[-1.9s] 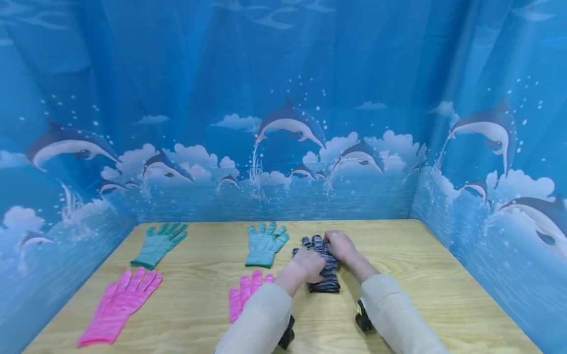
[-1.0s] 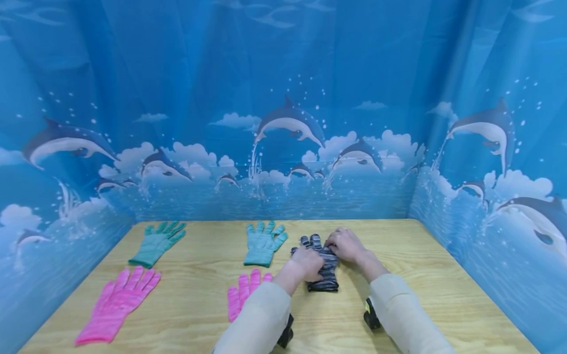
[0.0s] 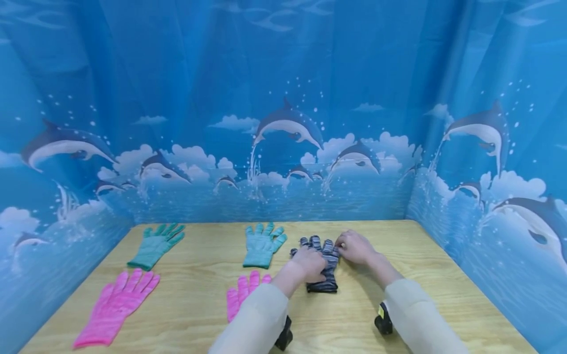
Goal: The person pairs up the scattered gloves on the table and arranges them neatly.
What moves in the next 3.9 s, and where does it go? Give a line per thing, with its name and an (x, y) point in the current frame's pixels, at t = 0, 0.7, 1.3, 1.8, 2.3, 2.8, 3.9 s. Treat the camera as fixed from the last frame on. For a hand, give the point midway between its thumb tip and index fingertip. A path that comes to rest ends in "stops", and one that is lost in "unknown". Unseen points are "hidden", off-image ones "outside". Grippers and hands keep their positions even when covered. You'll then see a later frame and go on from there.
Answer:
left hand: (324, 277) (328, 292) (329, 298) (332, 305) (331, 299) (333, 293) (244, 262)
right hand: (336, 248) (338, 253) (333, 258) (333, 258) (333, 256) (329, 254) (286, 271)

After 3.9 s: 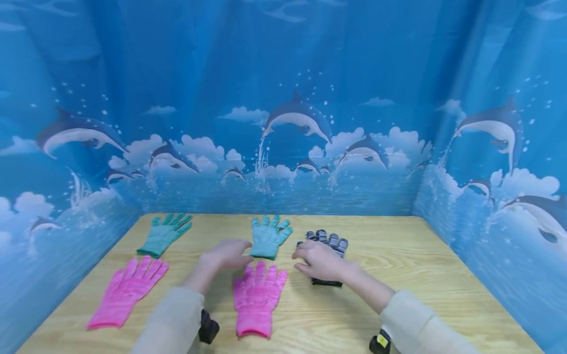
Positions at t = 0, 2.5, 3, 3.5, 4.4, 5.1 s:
pink knit glove: (128, 289) (131, 288) (131, 286) (143, 275) (166, 254) (193, 241)
pink knit glove: (258, 298) (256, 290) (254, 290) (255, 289) (275, 270) (282, 248)
left hand: (252, 253) (109, 313) (108, 310) unknown
right hand: (292, 263) (254, 324) (255, 325) (262, 311) (274, 273) (288, 244)

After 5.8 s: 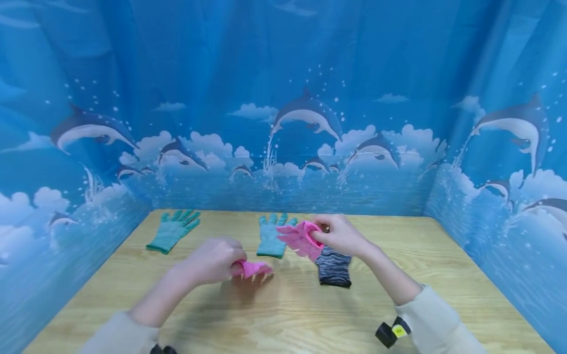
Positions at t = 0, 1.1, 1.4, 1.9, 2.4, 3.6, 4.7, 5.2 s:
pink knit glove: (252, 269) (297, 289) (299, 292) (284, 295) (277, 291) (272, 289) (268, 290) (264, 295)
pink knit glove: (301, 240) (317, 241) (317, 243) (309, 248) (303, 253) (293, 251) (275, 245) (267, 268)
left hand: (238, 267) (282, 288) (283, 295) (269, 309) (263, 308) (262, 314) (256, 322) (256, 321)
right hand: (308, 234) (325, 237) (323, 238) (317, 245) (309, 248) (298, 250) (280, 245) (273, 269)

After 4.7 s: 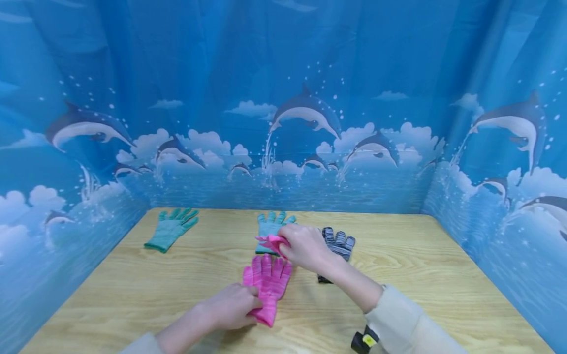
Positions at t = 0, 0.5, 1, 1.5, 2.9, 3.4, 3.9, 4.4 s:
pink knit glove: (267, 288) (263, 294) (260, 303) (259, 313) hidden hidden hidden hidden
pink knit glove: (274, 244) (266, 266) (259, 273) (260, 275) (263, 279) stops
left hand: (255, 320) (255, 320) (246, 325) (245, 329) (243, 316) (248, 324) stops
right hand: (278, 244) (272, 268) (265, 286) (261, 294) (254, 318) (261, 325) stops

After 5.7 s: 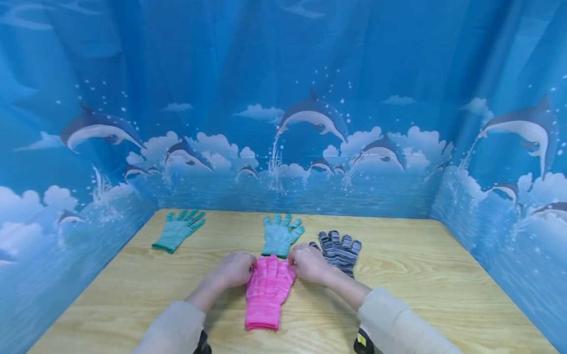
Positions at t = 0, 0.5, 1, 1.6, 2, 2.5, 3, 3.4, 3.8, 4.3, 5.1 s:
left hand: (252, 271) (253, 272) (249, 269) (253, 271) (251, 277) (245, 279) (249, 270) (261, 261) stops
right hand: (291, 266) (290, 270) (291, 270) (291, 270) (289, 276) (289, 278) (288, 272) (283, 263) stops

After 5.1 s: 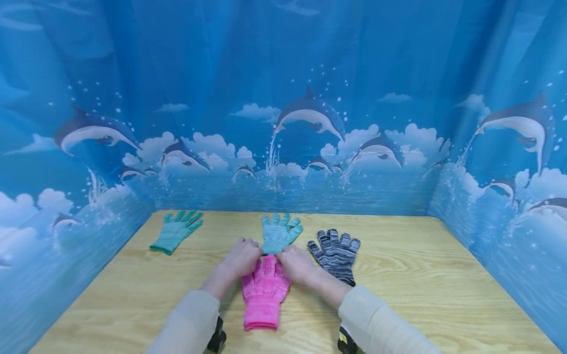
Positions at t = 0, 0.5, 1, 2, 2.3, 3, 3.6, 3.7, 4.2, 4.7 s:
left hand: (256, 261) (255, 275) stops
right hand: (279, 264) (277, 262) (277, 265) (280, 269) (281, 273) (266, 258) (266, 257) (266, 258) (265, 261) (271, 256)

